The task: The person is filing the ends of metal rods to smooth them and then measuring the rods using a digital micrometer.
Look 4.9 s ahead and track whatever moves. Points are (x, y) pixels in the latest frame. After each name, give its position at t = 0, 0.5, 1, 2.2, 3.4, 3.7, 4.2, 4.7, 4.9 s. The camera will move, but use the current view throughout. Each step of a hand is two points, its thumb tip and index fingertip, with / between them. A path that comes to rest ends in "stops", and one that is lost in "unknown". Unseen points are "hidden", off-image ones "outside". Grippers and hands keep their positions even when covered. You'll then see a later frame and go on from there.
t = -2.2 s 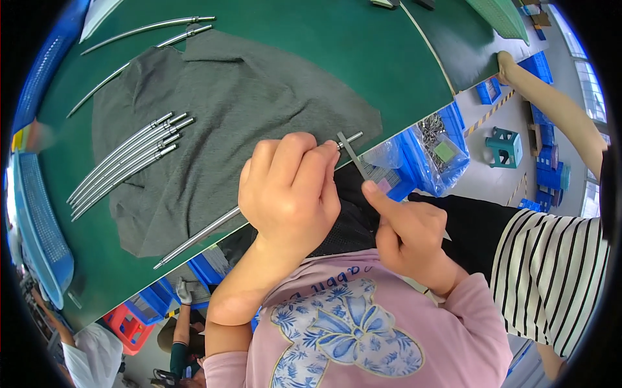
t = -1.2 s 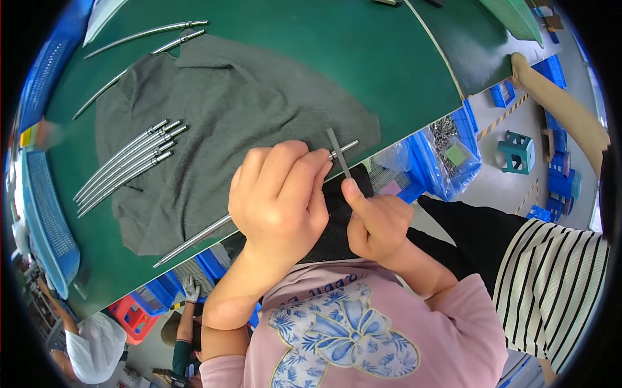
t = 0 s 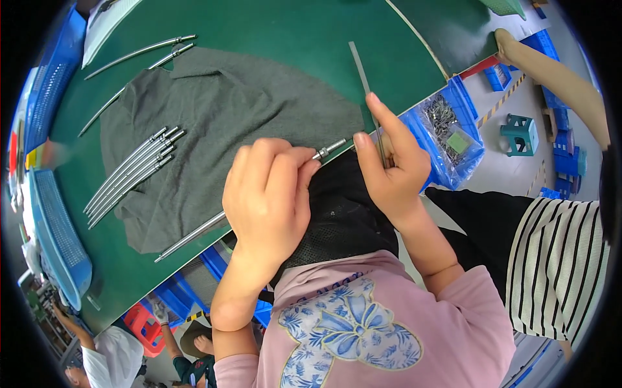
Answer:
shiny metal rod with collar: (221, 216) (221, 218) (232, 217) (237, 214) (233, 215) (235, 217) (232, 218) stops
flat metal file: (366, 87) (338, 148) (338, 141) (344, 130) (338, 139) (347, 153) (342, 151) (335, 145) (337, 154)
left hand: (309, 161)/(306, 156) (312, 167)/(311, 154) (319, 164)/(317, 149) (319, 169)/(318, 149) (320, 161)/(318, 148) (319, 161)/(318, 146) (319, 163)/(315, 149) (317, 165)/(314, 150) (314, 165)/(312, 149)
right hand: (355, 134)/(370, 96) (356, 193)/(344, 166) (359, 188)/(347, 161) (356, 179)/(340, 153) (373, 198)/(347, 165) (382, 197)/(353, 171) (381, 199)/(352, 172) (362, 197)/(341, 167) (356, 191)/(337, 164)

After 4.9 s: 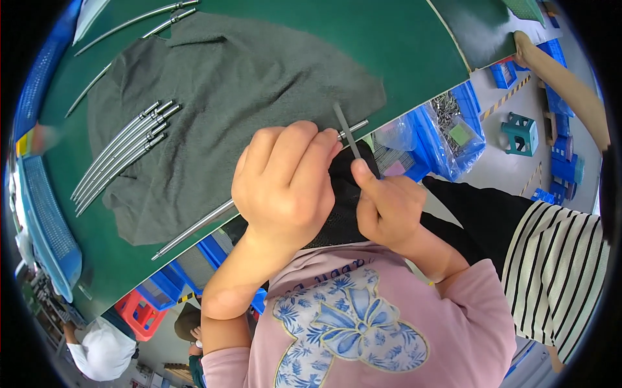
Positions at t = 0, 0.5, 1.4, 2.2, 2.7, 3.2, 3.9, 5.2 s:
flat metal file: (349, 137) (341, 123) (346, 127) (388, 64) (364, 78) (390, 69) (358, 81) (332, 116)
left hand: (326, 148)/(326, 130) (323, 147)/(326, 131) (327, 145)/(328, 131) (322, 143)/(324, 134) (321, 143)/(323, 138) (320, 141)/(322, 135) (315, 150)/(321, 142) (316, 147)/(325, 131)
right hand: (365, 177)/(350, 148) (362, 171)/(349, 147) (377, 171)/(355, 140) (384, 103)/(380, 79) (357, 127)/(356, 114) (382, 116)/(382, 105) (355, 132)/(359, 118) (371, 174)/(354, 144)

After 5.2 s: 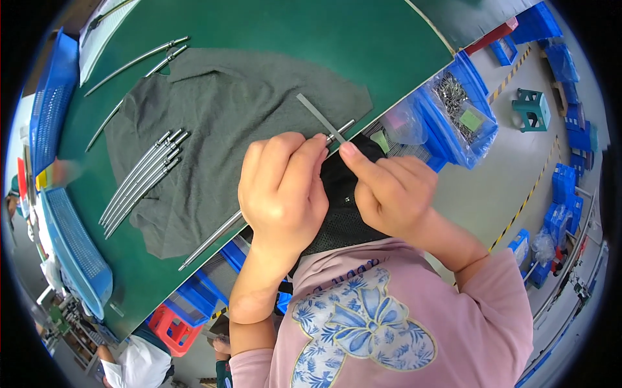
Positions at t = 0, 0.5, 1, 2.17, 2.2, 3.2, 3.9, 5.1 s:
shiny metal rod with collar: (237, 216) (240, 215) (240, 217) (233, 219) (233, 219) (236, 218) (235, 221) (221, 235)
flat metal file: (328, 125) (327, 119) (332, 127) (341, 142) (340, 142) (336, 127) (330, 131) (380, 60)
left hand: (317, 156)/(320, 140) (318, 159)/(321, 140) (317, 160)/(321, 141) (311, 152)/(313, 145) (311, 152)/(313, 145) (314, 152)/(318, 139) (313, 151)/(314, 142) (297, 168)/(296, 164)
right hand: (376, 174)/(350, 148) (372, 175)/(349, 148) (372, 176)/(348, 149) (375, 182)/(358, 162) (375, 182)/(357, 162) (366, 172)/(345, 146) (366, 170)/(349, 148) (383, 96)/(370, 84)

